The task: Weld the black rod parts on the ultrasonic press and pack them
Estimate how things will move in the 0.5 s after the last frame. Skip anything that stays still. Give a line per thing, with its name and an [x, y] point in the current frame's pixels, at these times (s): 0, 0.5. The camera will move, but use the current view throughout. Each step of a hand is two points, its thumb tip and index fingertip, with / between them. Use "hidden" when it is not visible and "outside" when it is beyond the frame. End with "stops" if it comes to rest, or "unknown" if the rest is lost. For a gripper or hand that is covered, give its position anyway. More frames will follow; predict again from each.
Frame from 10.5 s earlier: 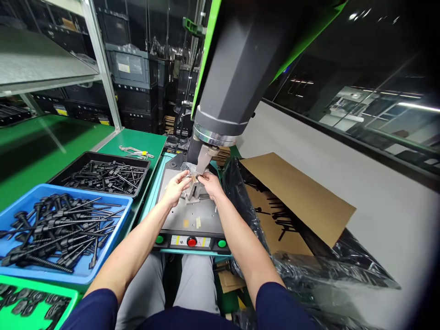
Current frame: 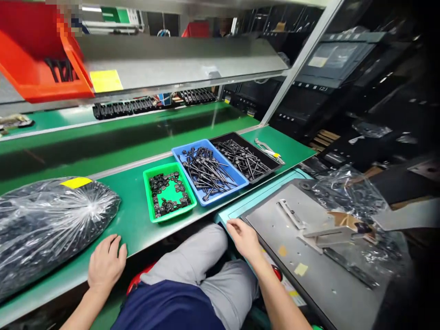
right hand: [228, 224]/[226, 225] [236, 177]/[241, 176]

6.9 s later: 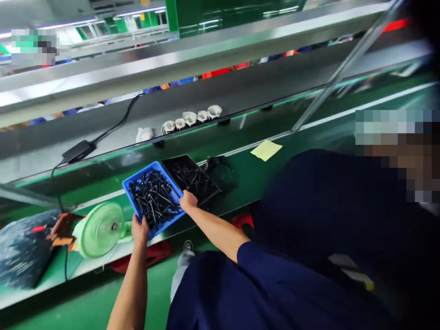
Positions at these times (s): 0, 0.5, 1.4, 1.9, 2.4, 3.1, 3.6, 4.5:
blue plastic tray of black rods: [155, 198] [170, 197] [208, 178] [206, 187] [216, 180] stops
black plastic tray of black rods: [192, 180] [206, 184] [256, 172] [253, 184] [278, 169] stops
black plastic housing: hidden hidden hidden hidden hidden [181, 147] [187, 190] [184, 219]
left hand: [146, 218]/[142, 214] [161, 213]/[156, 208] [194, 198]/[188, 193] [195, 208]/[189, 202] [183, 175]/[184, 176] [183, 174]/[182, 172] [187, 196]/[183, 188] [186, 219]/[186, 214]
right hand: [184, 198]/[183, 197] [192, 201]/[193, 198] [233, 190]/[235, 189] [230, 195]/[233, 193] unknown

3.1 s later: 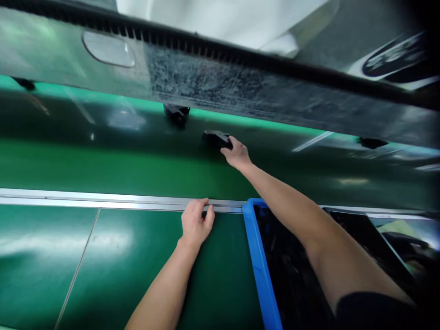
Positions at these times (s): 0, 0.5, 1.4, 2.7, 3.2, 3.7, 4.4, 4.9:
black plastic housing: [217, 139] [236, 326] outside outside outside outside outside outside
left hand: [209, 207]/[209, 201] outside/[221, 300] outside outside outside outside outside outside
right hand: [222, 151]/[227, 139] outside/[224, 306] outside outside outside outside outside outside

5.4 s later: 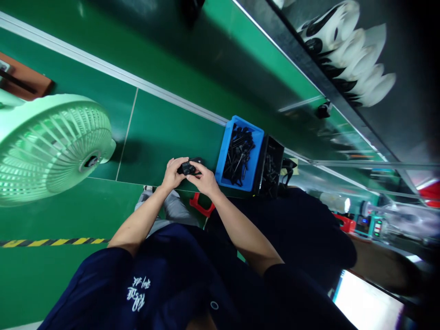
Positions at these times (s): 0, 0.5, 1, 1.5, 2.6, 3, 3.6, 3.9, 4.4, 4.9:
black plastic housing: [190, 168] [189, 169] [189, 170] [189, 170] [194, 164] [186, 144] stops
handful of black rod parts: hidden hidden hidden hidden hidden [244, 156] [252, 162] [261, 164] [260, 163] [257, 161]
left hand: [190, 171]/[189, 161] [191, 173]/[189, 161] [190, 175]/[189, 163] [191, 174]/[189, 163] [192, 169]/[189, 157] [188, 151]/[181, 137] stops
right hand: [187, 176]/[188, 162] [190, 174]/[187, 163] [189, 175]/[186, 165] [190, 174]/[187, 165] [198, 171]/[199, 160] [234, 156]/[250, 154] [244, 165]/[251, 161] [253, 165]/[260, 162] [253, 164]/[260, 161] [250, 164]/[258, 160]

